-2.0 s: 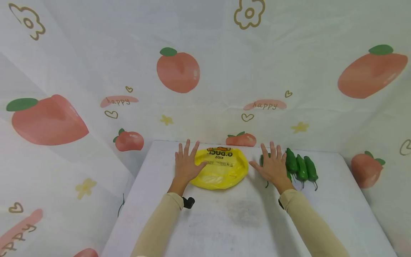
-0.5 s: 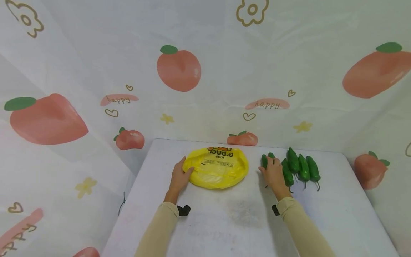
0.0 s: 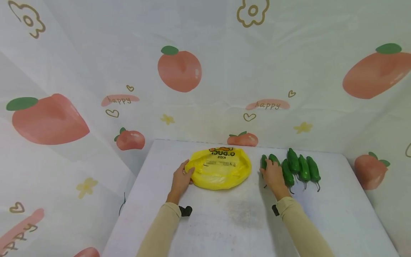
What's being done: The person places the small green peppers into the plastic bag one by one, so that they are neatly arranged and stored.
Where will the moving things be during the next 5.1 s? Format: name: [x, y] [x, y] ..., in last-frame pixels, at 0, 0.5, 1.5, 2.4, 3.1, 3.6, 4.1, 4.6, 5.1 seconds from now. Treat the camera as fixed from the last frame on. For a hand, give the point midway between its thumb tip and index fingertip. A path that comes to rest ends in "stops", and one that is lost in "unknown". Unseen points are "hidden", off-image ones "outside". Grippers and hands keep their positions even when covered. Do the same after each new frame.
small green pepper: [264, 165] [262, 165] [263, 161] [252, 153] [240, 152] [231, 154] [222, 158] [218, 161] [214, 164]
right hand: [263, 165] [263, 165] [263, 160] [250, 150] [237, 149] [228, 152] [220, 156] [216, 159] [211, 163]

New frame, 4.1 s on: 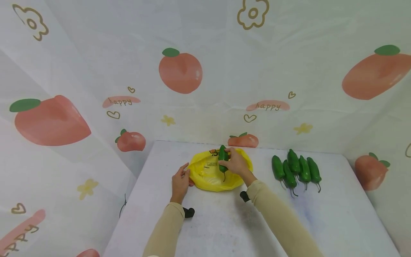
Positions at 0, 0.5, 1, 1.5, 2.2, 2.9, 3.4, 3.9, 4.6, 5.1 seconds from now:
small green pepper: [223, 158] [219, 162] [215, 165] stops
right hand: [221, 157] [216, 160] [212, 164] [211, 165] [213, 166] [215, 163] [218, 163] [228, 160] [242, 160] [251, 159]

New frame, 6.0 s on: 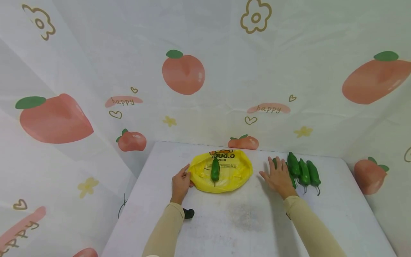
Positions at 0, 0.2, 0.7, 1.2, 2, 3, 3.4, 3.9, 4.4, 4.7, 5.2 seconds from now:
small green pepper: [277, 168] [277, 168] [270, 171] [270, 172] [270, 167] [260, 159] [253, 158] [243, 157] [234, 159] [229, 160] [224, 163]
right hand: [265, 166] [267, 167] [270, 169] [269, 170] [269, 164] [259, 156] [252, 154] [241, 154] [233, 156] [228, 158] [223, 160]

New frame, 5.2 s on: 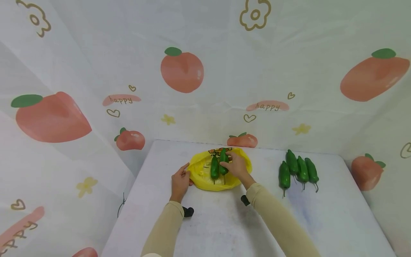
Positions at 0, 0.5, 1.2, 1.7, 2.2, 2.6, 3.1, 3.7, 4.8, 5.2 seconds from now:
right hand: [222, 159] [219, 161] [219, 163] [218, 161] [219, 160] [224, 159] [230, 160] [240, 160] [261, 164] [269, 167]

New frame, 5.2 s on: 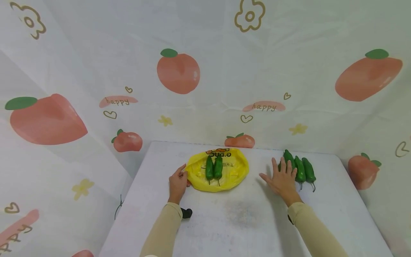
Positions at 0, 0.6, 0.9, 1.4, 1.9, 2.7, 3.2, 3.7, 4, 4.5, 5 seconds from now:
small green pepper: [281, 173] [281, 173] [280, 174] [279, 174] [276, 174] [272, 166] [261, 164] [252, 163] [246, 161] [238, 161] [230, 162]
right hand: [266, 167] [276, 171] [279, 172] [279, 173] [275, 171] [272, 163] [261, 160] [252, 159] [245, 158] [236, 158] [229, 159]

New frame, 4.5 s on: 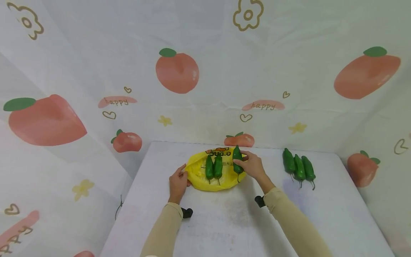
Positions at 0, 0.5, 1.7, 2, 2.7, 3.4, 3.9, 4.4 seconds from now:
small green pepper: [238, 160] [230, 161] [223, 164] stops
right hand: [236, 157] [228, 158] [221, 162] [220, 163] [220, 160] [225, 157] [235, 155] [241, 155]

